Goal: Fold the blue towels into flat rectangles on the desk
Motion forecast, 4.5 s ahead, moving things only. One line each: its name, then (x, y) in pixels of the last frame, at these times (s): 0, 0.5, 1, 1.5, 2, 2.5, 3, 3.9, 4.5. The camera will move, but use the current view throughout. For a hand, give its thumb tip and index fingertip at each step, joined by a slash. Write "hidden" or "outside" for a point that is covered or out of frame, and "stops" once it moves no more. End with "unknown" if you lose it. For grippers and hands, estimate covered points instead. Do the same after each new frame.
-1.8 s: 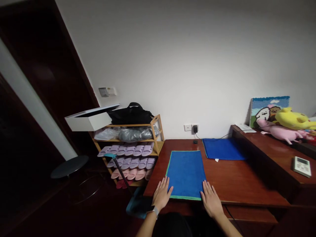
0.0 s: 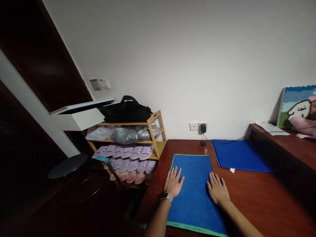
left hand: (184, 176)/(180, 168) (183, 176)/(180, 168) (201, 169)/(199, 162) (180, 165)/(176, 158) (181, 164)/(177, 158) (196, 158)/(193, 153) (182, 157)/(179, 152) (173, 166)/(171, 160) (193, 183)/(191, 172)
right hand: (207, 181)/(209, 172) (206, 171)/(209, 164) (206, 171)/(208, 164) (205, 167)/(208, 160) (203, 160)/(206, 155) (204, 160)/(206, 154) unknown

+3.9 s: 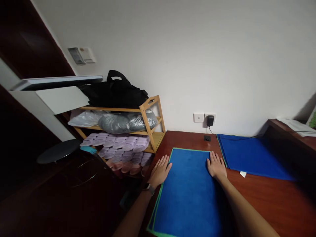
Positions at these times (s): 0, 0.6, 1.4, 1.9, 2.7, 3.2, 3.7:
left hand: (170, 165)/(169, 157) (195, 190)/(192, 174) (190, 207)/(188, 188) (175, 208)/(170, 190) (182, 178)/(180, 168) (168, 165)/(167, 156) (200, 218)/(205, 200)
right hand: (208, 160)/(211, 153) (211, 187)/(215, 175) (213, 203)/(215, 187) (213, 217)/(216, 197) (209, 186)/(208, 174) (203, 165)/(203, 157) (222, 175)/(222, 165)

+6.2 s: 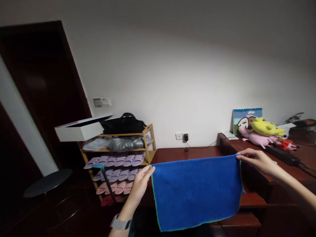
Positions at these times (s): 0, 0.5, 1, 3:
blue towel with green trim: (197, 191) (206, 155) (210, 160) (215, 191)
left hand: (156, 167)/(157, 169) (179, 141)/(177, 144) (188, 169)/(189, 170) (191, 202)/(190, 205)
right hand: (237, 157)/(235, 156) (229, 135)/(229, 137) (239, 163)/(236, 161) unknown

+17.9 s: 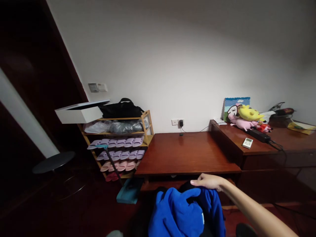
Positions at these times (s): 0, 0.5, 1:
royal blue towel with white tag: (180, 214) (184, 210) (194, 181)
right hand: (191, 185)/(199, 193) (190, 172)/(192, 175) (201, 121)/(205, 126)

